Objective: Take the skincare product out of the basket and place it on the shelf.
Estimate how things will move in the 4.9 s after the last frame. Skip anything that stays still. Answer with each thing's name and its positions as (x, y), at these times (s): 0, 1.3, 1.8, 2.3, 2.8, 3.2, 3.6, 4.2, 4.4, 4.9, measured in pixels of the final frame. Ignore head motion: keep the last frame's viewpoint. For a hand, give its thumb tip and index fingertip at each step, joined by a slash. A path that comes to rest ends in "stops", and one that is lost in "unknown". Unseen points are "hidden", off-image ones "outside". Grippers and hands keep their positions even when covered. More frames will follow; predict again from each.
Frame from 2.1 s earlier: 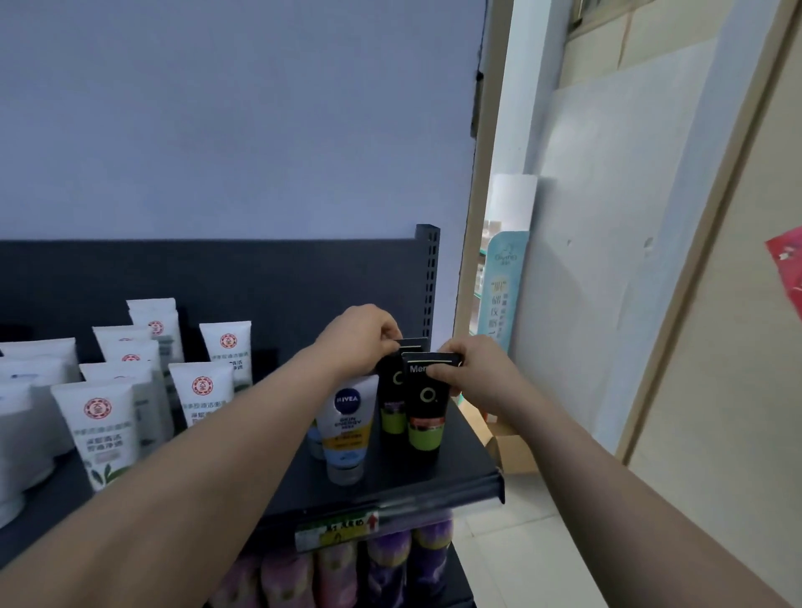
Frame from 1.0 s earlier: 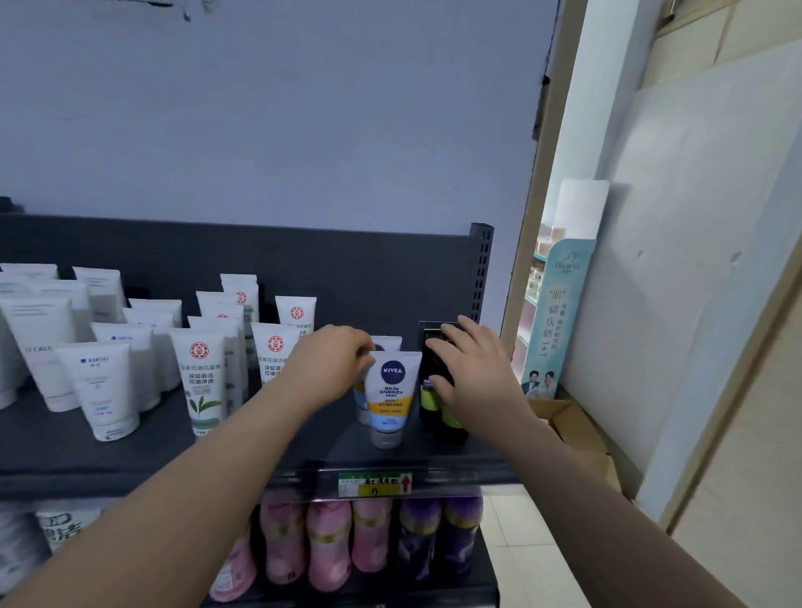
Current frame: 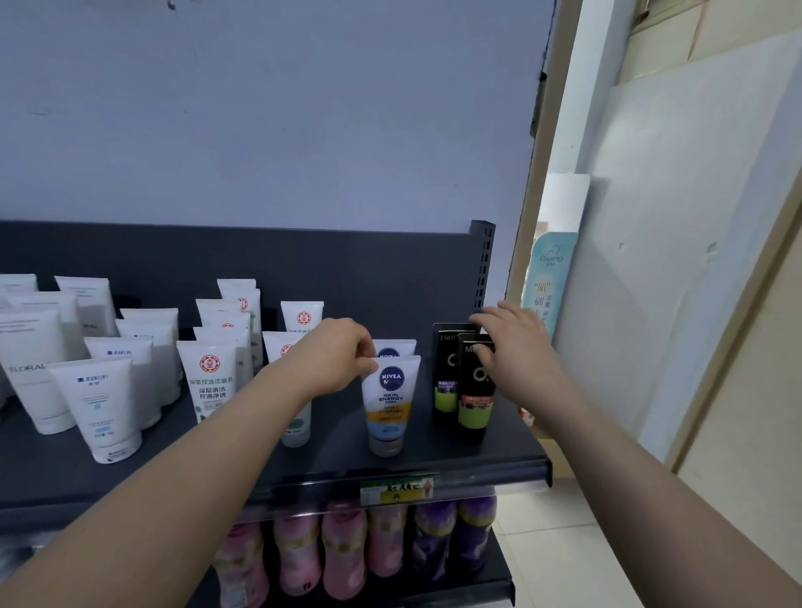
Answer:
black and green men's cleanser tube: (475, 392) (464, 392) (462, 368) stops
black and green men's cleanser tube: (446, 374) (456, 337) stops
white green-tea cleanser tube with red logo: (211, 380) (211, 380) (211, 380) (211, 380) (191, 406) (198, 404) (207, 407) stops
white green-tea cleanser tube with red logo: (289, 389) (289, 389) (289, 389) (289, 389) (273, 397) (279, 400) (291, 401) stops
white green-tea cleanser tube with red logo: (302, 318) (302, 318) (302, 318) (302, 318) (302, 318) (302, 318) (297, 329) (306, 336) (304, 337) (300, 341)
left hand: (376, 357)/(373, 353) (439, 324)/(440, 334) (361, 308)/(355, 297) (221, 347)/(222, 332) (193, 353)/(199, 346) (195, 332)/(197, 340) (206, 330)/(213, 328) (200, 308)/(199, 318) (213, 307)/(223, 302) (212, 314)/(207, 312)
right hand: (477, 341)/(470, 314) (490, 344)/(479, 341) (429, 323)/(423, 291) (315, 327)/(309, 316) (300, 334)/(311, 347) (297, 342)/(300, 356) (297, 297)/(293, 300) (316, 306)/(304, 314) (310, 309)/(301, 317) (306, 317)/(295, 324)

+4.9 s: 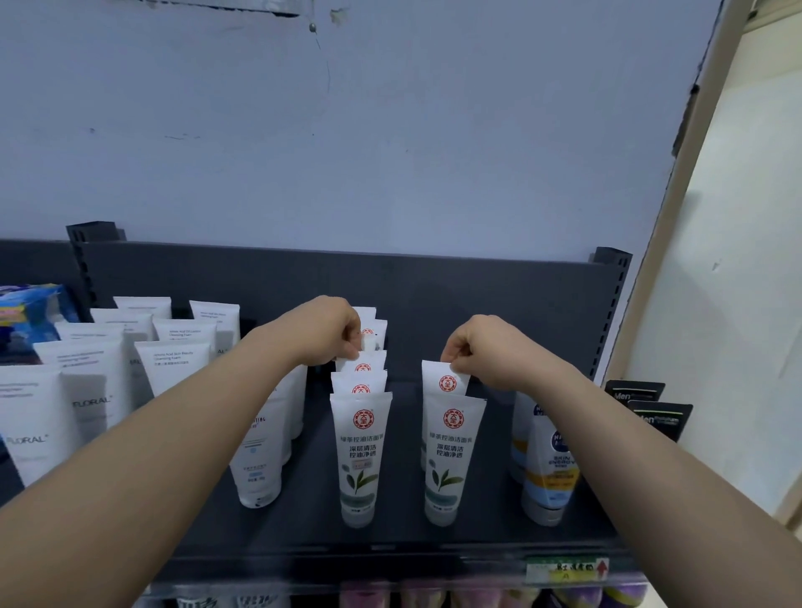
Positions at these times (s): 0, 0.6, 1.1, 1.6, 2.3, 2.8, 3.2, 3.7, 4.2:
white green-tea cleanser tube with red logo: (376, 331) (376, 331) (368, 332) (423, 355) (446, 355) (447, 356) (440, 357) stops
white green-tea cleanser tube with red logo: (365, 313) (365, 313) (365, 313) (365, 313) (365, 313) (365, 313) (365, 313) (359, 327) (415, 352)
left hand: (356, 352)/(354, 350) (347, 316)/(344, 324) (342, 332)/(344, 332) (352, 338)/(353, 340) (351, 337)/(348, 344) (347, 340)/(350, 342) (342, 303)/(345, 305) (346, 314)/(350, 315) (406, 321)/(405, 324)
right hand: (459, 361)/(444, 367) (440, 331)/(438, 344) (385, 324)/(380, 324) (449, 334)/(445, 340) (472, 352)/(465, 359) (475, 352)/(467, 359) (456, 312)/(449, 318) (447, 328)/(453, 336) (460, 348)/(454, 353)

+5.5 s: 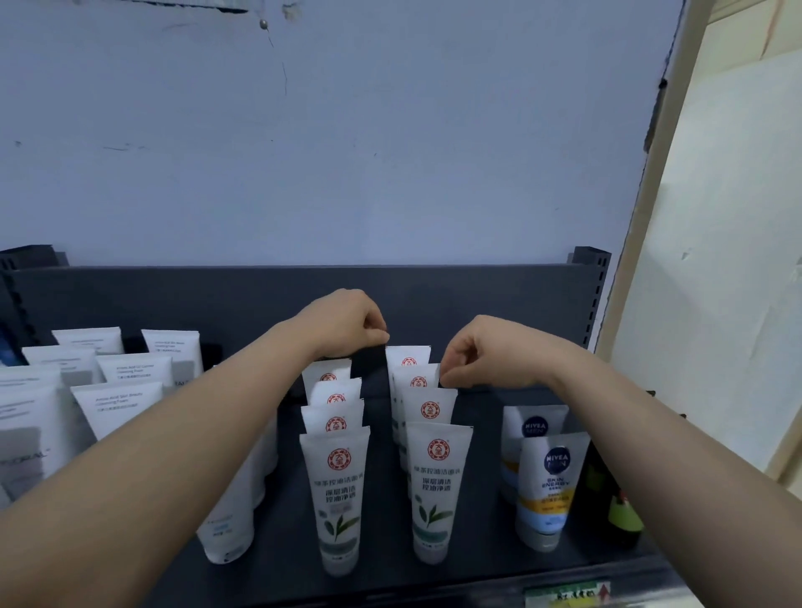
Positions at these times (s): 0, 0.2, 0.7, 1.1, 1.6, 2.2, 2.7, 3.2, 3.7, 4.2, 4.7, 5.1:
white green-tea cleanser tube with red logo: (337, 499) (337, 499) (337, 499) (340, 493) (339, 497) (332, 521) stops
white green-tea cleanser tube with red logo: (436, 491) (436, 491) (436, 491) (437, 486) (468, 440) stops
white tube with blue square logo: (228, 516) (228, 516) (228, 516) (228, 516) (228, 516) (228, 516) (208, 516) (203, 527) stops
white tube with blue square logo: (236, 427) (236, 427) (236, 427) (236, 427) (236, 427) (236, 427) (236, 427) (236, 427) (226, 441) stops
white tube with blue square logo: hidden hidden hidden hidden hidden (246, 396) (246, 396) (246, 396) (246, 396) (238, 403) (231, 415) (230, 414)
white FLORAL cleanser tube: (119, 409) (119, 409) (119, 409) (119, 409) (119, 409) (119, 409) (119, 409) (119, 409) (134, 455) (145, 445) stops
left hand: (388, 333)/(386, 335) (375, 335)/(374, 337) (345, 384)/(338, 373) (341, 436)/(340, 429) (332, 436)/(322, 423) (99, 464)/(111, 443) (162, 465)/(160, 475) (156, 475)/(161, 476) (131, 401)/(148, 382) (120, 381)/(135, 361) (110, 384)/(130, 367) (111, 379)/(119, 376)
right hand: (441, 381)/(444, 385) (442, 395)/(433, 396) (438, 390)/(444, 390) (455, 436)/(447, 439) (458, 384)/(455, 397) (263, 411)/(244, 388) (227, 458)/(218, 485) (246, 404)/(248, 426) (247, 435)/(245, 441) (264, 382)/(238, 399) (235, 394)/(229, 403) (268, 363)/(257, 377)

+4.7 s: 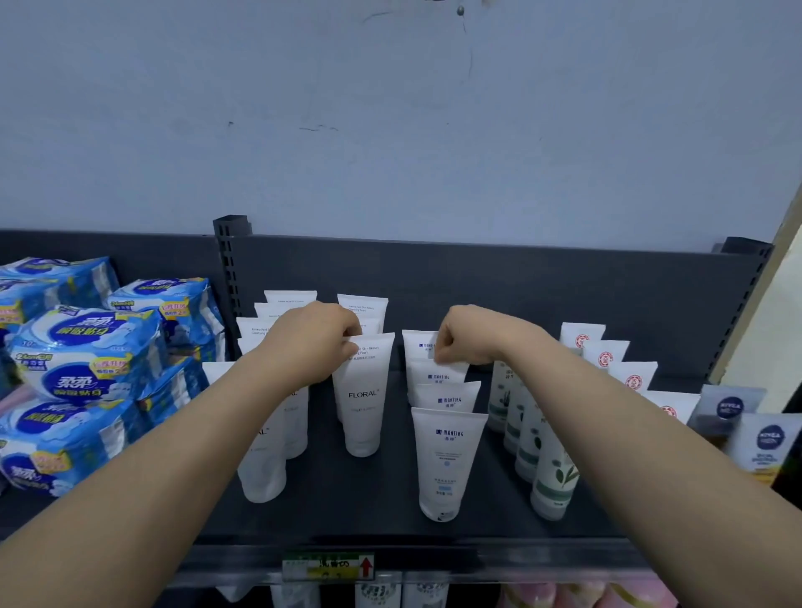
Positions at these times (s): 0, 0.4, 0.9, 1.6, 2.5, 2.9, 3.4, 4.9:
white tube with blue square logo: (420, 346) (427, 347) (437, 350) hidden hidden (431, 354) stops
white FLORAL cleanser tube: (363, 394) (363, 394) (356, 412) (351, 438) (350, 446) stops
white FLORAL cleanser tube: (288, 377) (288, 377) (288, 377) (288, 377) (288, 377) (280, 356) (262, 359) (257, 366)
white FLORAL cleanser tube: (353, 329) (353, 329) (353, 329) (353, 329) (353, 329) (349, 343) (363, 353) (362, 367)
white FLORAL cleanser tube: (363, 308) (363, 308) (363, 308) (363, 308) (363, 308) (363, 308) (363, 308) (361, 325)
white FLORAL cleanser tube: (256, 326) (256, 326) (256, 326) (256, 326) (256, 326) (256, 326) (256, 326) (275, 334)
left hand: (356, 337)/(359, 324) (355, 334)/(354, 332) (347, 351)/(346, 354) (252, 378)/(255, 355) (245, 375)/(250, 369) (263, 334)/(267, 329) (246, 344)/(250, 345) (264, 305)/(266, 305)
right hand: (445, 355)/(447, 362) (455, 331)/(444, 342) (468, 334)/(453, 344) (369, 373)/(358, 378) (369, 350)/(384, 363) (376, 316)/(361, 328) (375, 333)/(370, 336) (389, 303)/(384, 306)

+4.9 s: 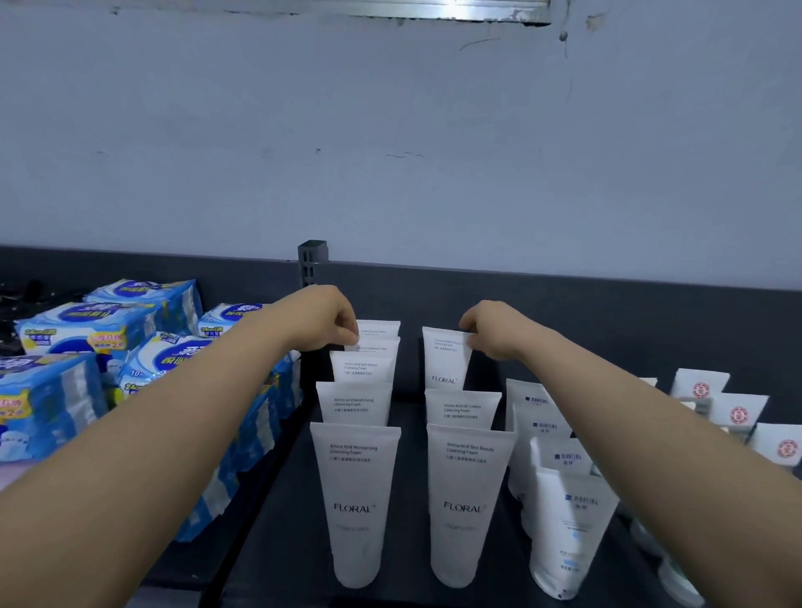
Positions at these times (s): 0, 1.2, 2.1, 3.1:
white FLORAL cleanser tube: (446, 360) (454, 375) stops
white FLORAL cleanser tube: (378, 328) (378, 328) (430, 350) (449, 346)
left hand: (356, 338)/(355, 337) (348, 331)/(351, 335) (347, 333)/(347, 339) (360, 325)/(356, 320)
right hand: (480, 338)/(471, 340) (451, 324)/(453, 335) (464, 340)/(460, 347) (488, 337)/(479, 323)

